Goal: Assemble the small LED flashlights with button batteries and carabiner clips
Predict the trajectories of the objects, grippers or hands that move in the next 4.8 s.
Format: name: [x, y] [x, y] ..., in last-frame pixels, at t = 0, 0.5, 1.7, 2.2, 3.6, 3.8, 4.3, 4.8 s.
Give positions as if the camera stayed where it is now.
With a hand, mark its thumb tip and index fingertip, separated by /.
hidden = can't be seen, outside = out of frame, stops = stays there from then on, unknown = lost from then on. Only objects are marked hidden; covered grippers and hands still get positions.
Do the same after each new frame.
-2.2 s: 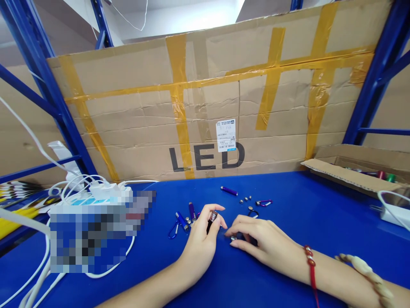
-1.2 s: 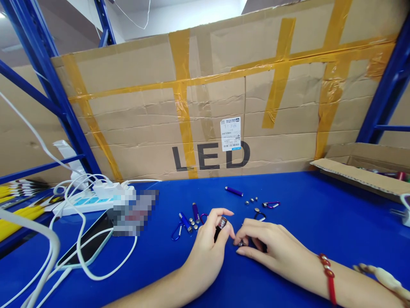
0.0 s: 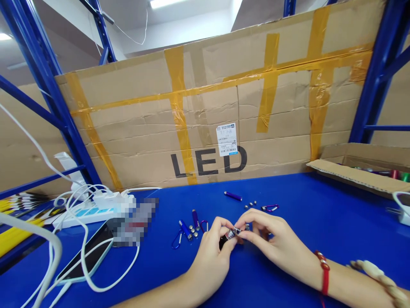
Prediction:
black flashlight body with label: [227, 237] [225, 238] [231, 244] [236, 250] [234, 247] [233, 247] [231, 245] [227, 238]
small black flashlight end cap: [238, 231] [239, 233] [243, 243] [246, 250] [243, 247] [243, 246] [243, 243] [239, 234]
left hand: [235, 235]/[238, 234] [237, 238]/[240, 242] [239, 244]/[248, 250] [239, 250]/[256, 255] [238, 247]/[254, 252] [237, 245]/[253, 251] [236, 245]/[247, 245] [234, 238]/[242, 236]
right hand: [238, 229]/[235, 230] [241, 229]/[234, 235] [239, 244]/[244, 242] [241, 257]/[249, 264] [239, 241]/[250, 275] [239, 242]/[247, 272] [238, 241]/[246, 273] [235, 235]/[233, 220]

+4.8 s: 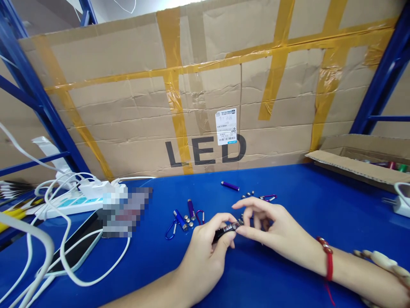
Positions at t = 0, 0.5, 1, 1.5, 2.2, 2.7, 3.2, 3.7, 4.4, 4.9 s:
small black flashlight end cap: [238, 225] [237, 227] [237, 227] [239, 229] [240, 233] [239, 232] [239, 232] [240, 223] [237, 230] [239, 233]
left hand: [232, 230]/[241, 227] [232, 228]/[240, 230] [232, 228]/[241, 230] [233, 229]/[241, 236] [236, 236]/[251, 237] [235, 235]/[250, 230] [236, 235]/[249, 231] [229, 227]/[239, 229] [231, 231]/[241, 233] [233, 234]/[238, 243]
right hand: [233, 227]/[231, 211] [240, 227]/[233, 221] [238, 229]/[235, 225] [236, 230]/[242, 230] [238, 244]/[252, 239] [236, 244]/[250, 242] [235, 243]/[250, 241] [235, 231]/[240, 224] [241, 226]/[234, 229] [244, 223]/[237, 233]

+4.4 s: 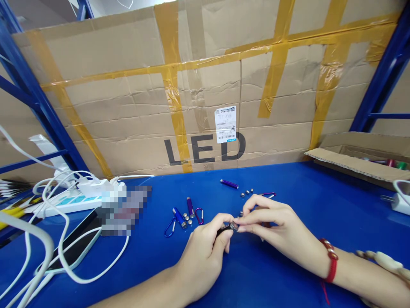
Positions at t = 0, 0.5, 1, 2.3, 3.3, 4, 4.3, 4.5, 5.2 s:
black flashlight body with label: [225, 227] [226, 231] [226, 232] [226, 232] [231, 236] [234, 245] [233, 244] [231, 242] [229, 237]
small black flashlight end cap: [235, 227] [237, 230] [237, 231] [234, 231] [241, 235] [243, 244] [241, 243] [240, 240] [241, 235]
left hand: [229, 228]/[240, 230] [231, 231]/[237, 240] [230, 230]/[237, 238] [228, 232]/[238, 235] [231, 237]/[245, 242] [235, 245]/[241, 250] [234, 242]/[237, 255] [234, 240]/[239, 253] [237, 239]/[241, 240]
right hand: [239, 223]/[233, 227] [242, 220]/[236, 230] [245, 224]/[237, 228] [232, 230]/[242, 238] [249, 227]/[246, 239] [239, 247]/[245, 245] [238, 252]/[247, 245] [237, 247]/[247, 244] [234, 237]/[248, 241]

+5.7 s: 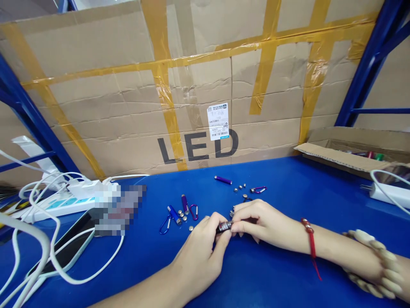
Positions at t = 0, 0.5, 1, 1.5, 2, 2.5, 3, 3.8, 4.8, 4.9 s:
black flashlight body with label: [222, 228] [226, 226] [227, 230] [226, 230] [221, 222] [217, 219] [218, 219] [221, 223] [221, 228] [221, 228]
small black flashlight end cap: [231, 225] [232, 224] [234, 230] [232, 229] [229, 220] [230, 217] [229, 217] [232, 222] [231, 226] [231, 226]
left hand: [229, 227]/[233, 236] [225, 226]/[236, 231] [227, 230]/[237, 242] [226, 231]/[240, 236] [222, 222]/[236, 220] [221, 218]/[231, 215] [222, 218]/[231, 219] [224, 223]/[234, 227] [224, 227]/[228, 240] [225, 226]/[229, 237]
right hand: [228, 228]/[240, 239] [234, 226]/[242, 231] [233, 227]/[245, 243] [226, 225]/[246, 246] [224, 217]/[237, 241] [231, 221]/[229, 215] [232, 217]/[229, 216] [227, 224]/[233, 222] [229, 233]/[232, 229] [229, 232]/[233, 229]

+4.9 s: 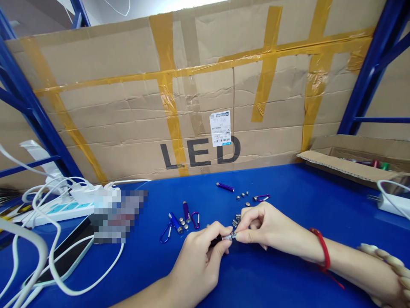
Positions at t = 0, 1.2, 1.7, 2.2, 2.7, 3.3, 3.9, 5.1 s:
small black flashlight end cap: [234, 236] [238, 237] [238, 241] [234, 234] [233, 226] [235, 231] [235, 234] [236, 239]
left hand: [228, 237]/[233, 249] [234, 239]/[238, 248] [233, 244]/[249, 238] [229, 237]/[241, 233] [228, 231]/[235, 228] [227, 233]/[236, 237] [231, 233]/[236, 242] [232, 233]/[236, 245]
right hand: [232, 243]/[236, 239] [237, 241]/[240, 239] [236, 248]/[245, 248] [233, 245]/[239, 241] [232, 228]/[231, 221] [236, 230]/[234, 230] [235, 233]/[236, 232] [243, 234]/[237, 236]

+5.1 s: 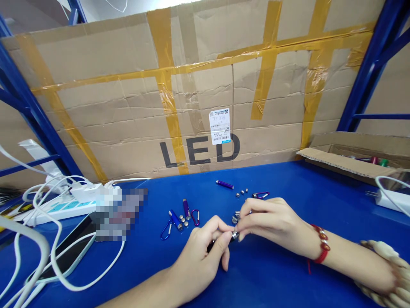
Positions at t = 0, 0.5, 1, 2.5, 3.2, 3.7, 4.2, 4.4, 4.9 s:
black flashlight body with label: [224, 237] [224, 239] [224, 240] [223, 232] [233, 242] [231, 246] [231, 244] stops
small black flashlight end cap: [235, 235] [237, 238] [237, 238] [232, 231] [243, 243] [242, 247] [241, 246] [240, 242] [238, 243]
left hand: [231, 229]/[235, 241] [234, 230]/[236, 241] [234, 232]/[237, 240] [229, 226]/[231, 246] [235, 241]/[244, 253] [234, 246]/[244, 258] [233, 244]/[244, 255] [232, 242]/[243, 250] [232, 243]/[236, 251]
right hand: [242, 229]/[237, 232] [243, 229]/[239, 235] [245, 229]/[237, 235] [240, 230]/[231, 230] [243, 261]/[248, 244] [242, 267]/[253, 250] [240, 264]/[247, 248] [237, 259]/[249, 246] [235, 254]/[252, 247]

